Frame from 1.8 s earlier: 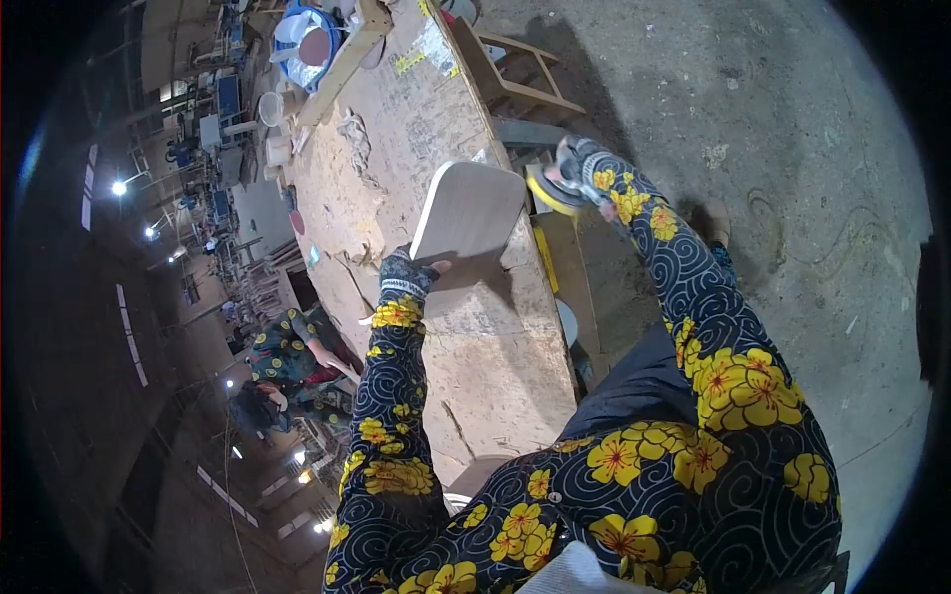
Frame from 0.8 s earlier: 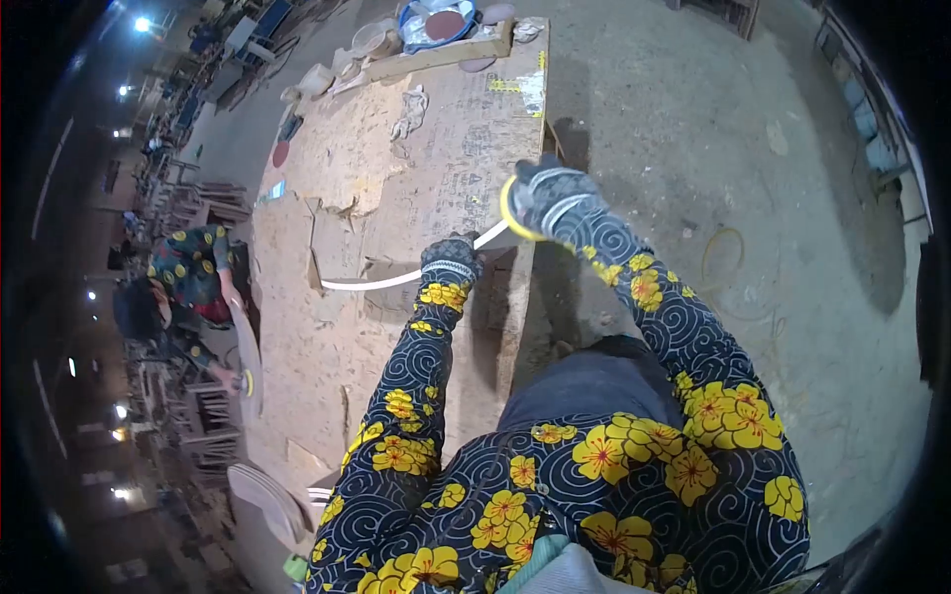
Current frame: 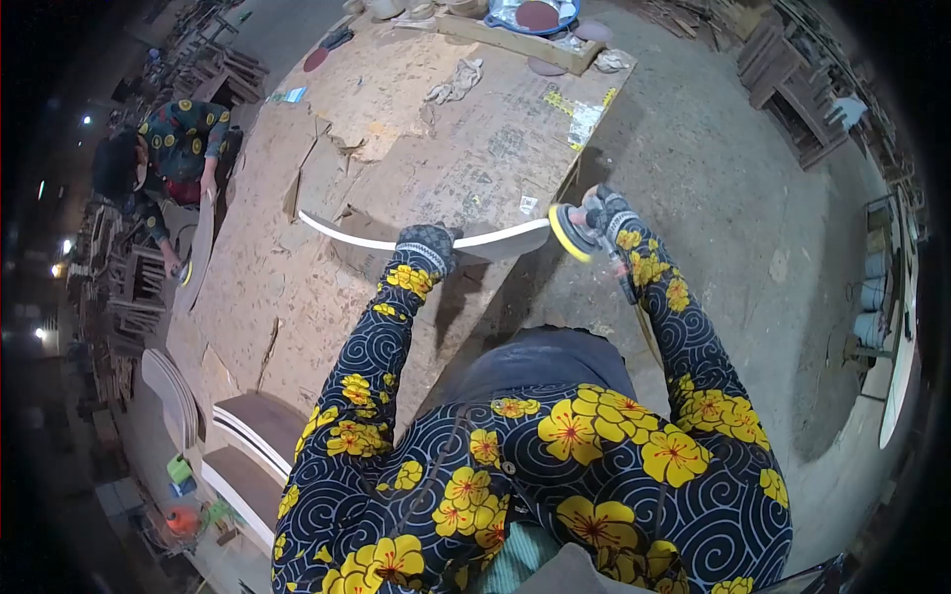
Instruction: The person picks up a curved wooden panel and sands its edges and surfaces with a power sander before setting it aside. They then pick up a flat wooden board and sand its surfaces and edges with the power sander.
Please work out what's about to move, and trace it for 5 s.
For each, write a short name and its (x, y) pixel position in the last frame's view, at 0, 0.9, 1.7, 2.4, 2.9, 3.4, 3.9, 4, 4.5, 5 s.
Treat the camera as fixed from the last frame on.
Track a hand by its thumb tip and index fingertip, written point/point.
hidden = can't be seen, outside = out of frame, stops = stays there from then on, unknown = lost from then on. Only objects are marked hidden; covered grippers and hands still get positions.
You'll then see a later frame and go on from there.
curved wooden panel: (423, 247) (423, 282) (418, 288) (408, 293) (411, 294) (405, 290) (422, 287) (430, 287) (410, 220) (376, 275)
power sander with yellow pad: (581, 227) (472, 252) (450, 279) (474, 249) (437, 272) (413, 284) (569, 202) (586, 216) (629, 308) (632, 267)
left hand: (455, 256)/(455, 238) (412, 302)/(399, 284) (415, 305)/(403, 286) (412, 306)/(401, 289) (403, 309)/(390, 291) (400, 307)/(391, 285) (405, 310)/(390, 292) (407, 311)/(391, 294) (431, 216)/(398, 196) (322, 339)/(332, 338)
right hand: (572, 215)/(585, 198) (476, 270)/(472, 239) (437, 275)/(441, 245) (463, 253)/(465, 212) (432, 283)/(428, 240) (418, 303)/(418, 263) (557, 187)/(574, 174) (578, 208)/(591, 195) (633, 311)/(650, 299) (630, 272)/(649, 249)

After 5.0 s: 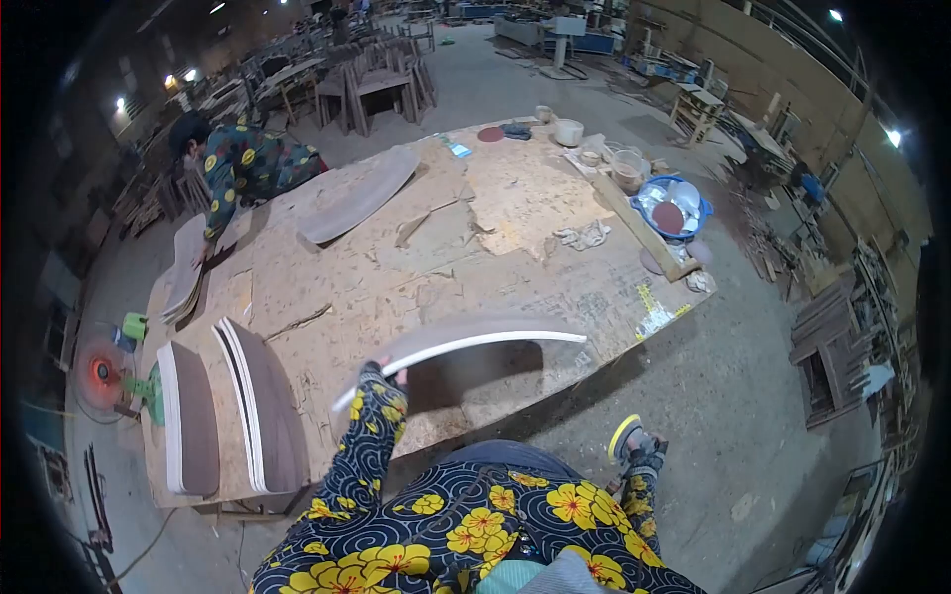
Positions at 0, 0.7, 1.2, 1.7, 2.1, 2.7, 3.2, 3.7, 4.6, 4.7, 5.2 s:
curved wooden panel: (458, 339) (409, 356) (437, 342) (411, 364) (417, 357) (433, 354) (428, 356) (430, 353) (424, 357) (442, 345) (448, 345)
power sander with yellow pad: (632, 441) (503, 349) (383, 363) (491, 315) (439, 335) (394, 357) (445, 329) (552, 308) (466, 324) (404, 350) (539, 308)
left hand: (384, 353)/(388, 358) (379, 364)/(395, 379) (374, 404)/(373, 394) (375, 407)/(374, 395) (376, 406)/(376, 391) (378, 412)/(378, 398) (379, 411)/(377, 395) stops
right hand: (629, 443)/(651, 433) (499, 358)/(514, 324) (387, 371)/(384, 354) (482, 312)/(497, 301) (438, 337)/(455, 313) (385, 361)/(394, 342) (438, 330)/(452, 303) (543, 297)/(562, 280) (462, 333)/(470, 316) (404, 349)/(407, 336) (527, 300)/(545, 292)

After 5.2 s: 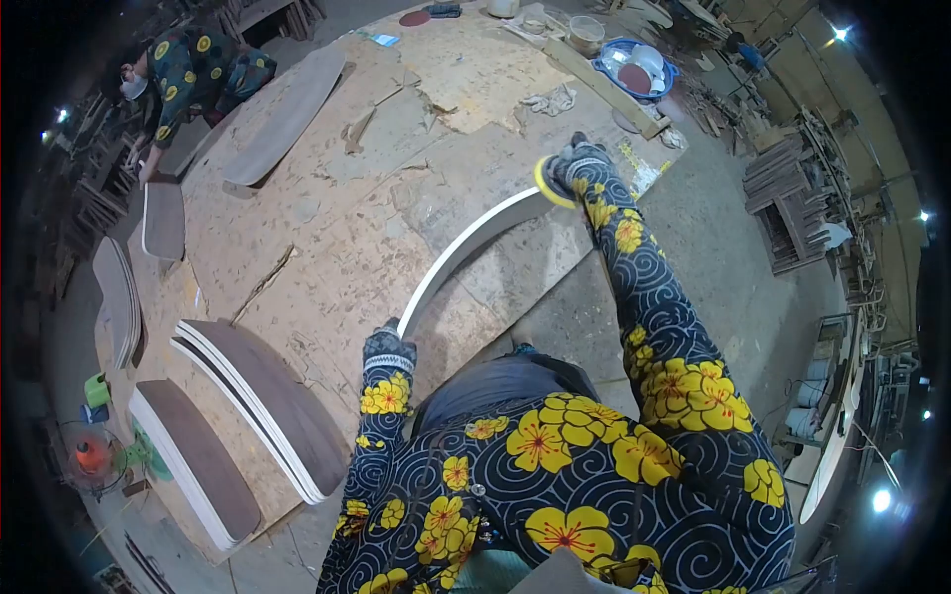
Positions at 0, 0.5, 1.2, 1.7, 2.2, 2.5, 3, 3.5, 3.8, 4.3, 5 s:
curved wooden panel: (464, 242) (448, 248) (445, 278) (467, 269) stops
power sander with yellow pad: (563, 178) (499, 209) (597, 207) (570, 231) (555, 235) (568, 234) (561, 238) (573, 251) (567, 236) (578, 245) (567, 234)
left hand: (407, 340)/(395, 322) (404, 343)/(387, 328) (424, 308)/(408, 296) (470, 278)/(462, 259) stops
right hand: (550, 171)/(563, 160) (499, 198)/(492, 179) (601, 209)/(601, 180) (574, 232)/(577, 205) (556, 239)/(561, 210) (565, 237)/(576, 210) (568, 242)/(576, 211) (571, 238)/(569, 233) (568, 235)/(572, 209) (576, 233)/(574, 225) (567, 232)/(564, 204)

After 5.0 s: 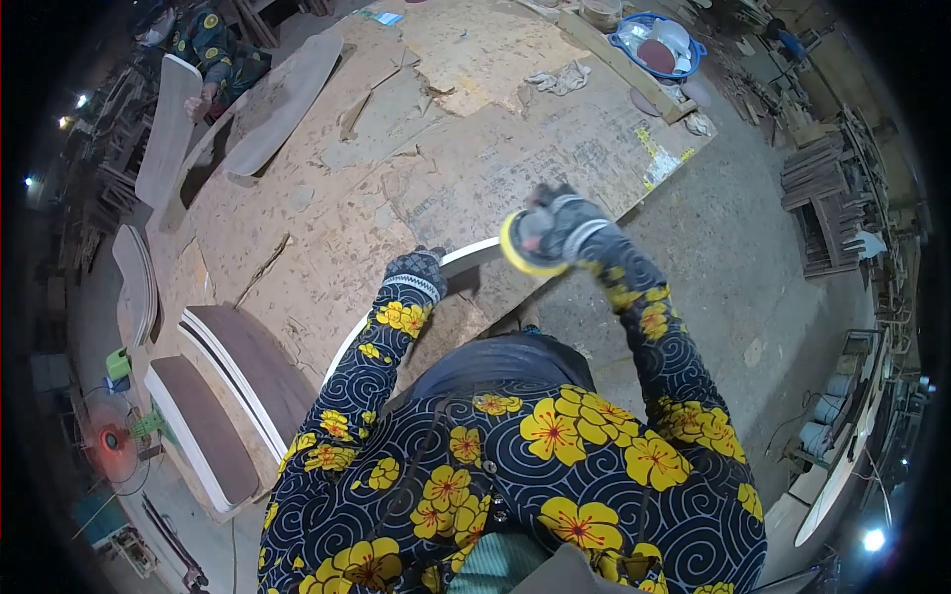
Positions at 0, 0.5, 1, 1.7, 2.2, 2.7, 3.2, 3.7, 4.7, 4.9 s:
curved wooden panel: (434, 267) (436, 264) (435, 270) (449, 280) (458, 281) (448, 276) (436, 269) (449, 270) (527, 273) (524, 278)
power sander with yellow pad: (535, 239) (563, 240) (535, 240) (532, 260) (578, 246) (564, 257) (550, 239) (578, 263) (581, 314) (608, 341)
left hand: (438, 276)/(438, 258) (439, 273)/(439, 255) (441, 279)/(440, 261) (449, 292)/(449, 273) (451, 297)/(450, 278) (445, 292)/(442, 272) (438, 283)/(433, 259) (446, 287)/(448, 258) (531, 285)/(534, 269) (526, 289)/(534, 274)
right hand: (534, 238)/(535, 205) (559, 238)/(575, 207) (529, 240)/(537, 204) (534, 269)/(543, 230) (575, 244)/(583, 227) (562, 254)/(566, 239) (552, 231)/(556, 217) (577, 253)/(584, 243) (585, 309)/(598, 304) (609, 342)/(624, 331)

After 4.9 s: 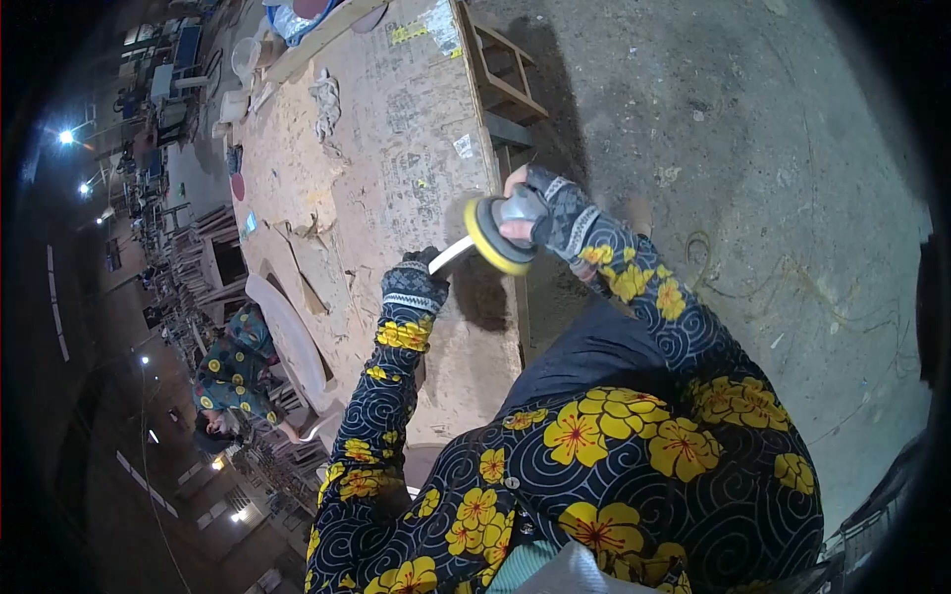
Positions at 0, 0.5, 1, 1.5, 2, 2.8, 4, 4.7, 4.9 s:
curved wooden panel: (432, 267) (431, 272) (432, 272) (430, 272) (404, 294) (448, 312) (470, 320) stops
power sander with yellow pad: (507, 227) (506, 234) (498, 236) (498, 230) (617, 220) (599, 303) (557, 289) (554, 256) (588, 273)
left hand: (443, 270)/(437, 254) (441, 276)/(432, 260) (441, 278)/(433, 263) (441, 277)/(432, 262) (414, 309)/(400, 291) (477, 349)/(461, 317) (439, 291)/(430, 295) stops
right hand: (507, 228)/(512, 197) (508, 237)/(518, 204) (494, 234)/(499, 204) (494, 225)/(496, 193) (637, 239)/(649, 219) (599, 317)/(608, 285) (554, 292)/(565, 263) (542, 250)/(552, 233) (578, 269)/(587, 248)

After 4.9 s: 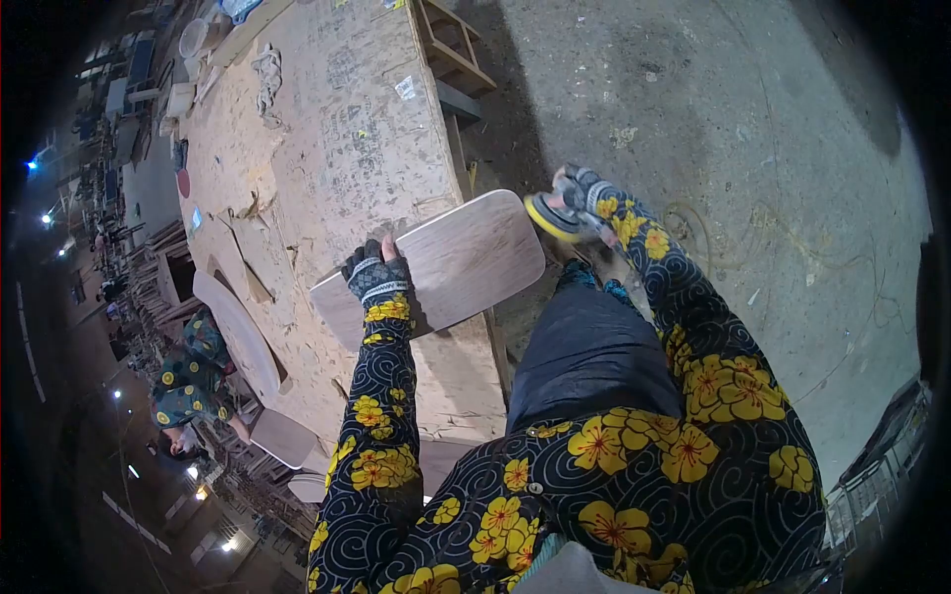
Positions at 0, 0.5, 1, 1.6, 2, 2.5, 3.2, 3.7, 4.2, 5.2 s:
curved wooden panel: (431, 270) (456, 283) (459, 280) (461, 278) (460, 285) (466, 277) (468, 279) (460, 281) stops
power sander with yellow pad: (559, 211) (534, 208) (554, 211) (580, 269) (541, 236) (566, 229) (574, 289) (597, 278) (557, 247) (542, 224)
left hand: (389, 241)/(380, 247) (445, 244)/(430, 243) (443, 241)/(425, 240) stops
right hand: (547, 206)/(554, 185) (522, 208)/(521, 186) (549, 209)/(555, 188) (582, 269)/(593, 248) (536, 236)/(551, 214) (564, 225)/(567, 210) (574, 285)/(583, 276) (599, 277)/(607, 271) (545, 254)/(563, 234) (541, 231)/(559, 197)

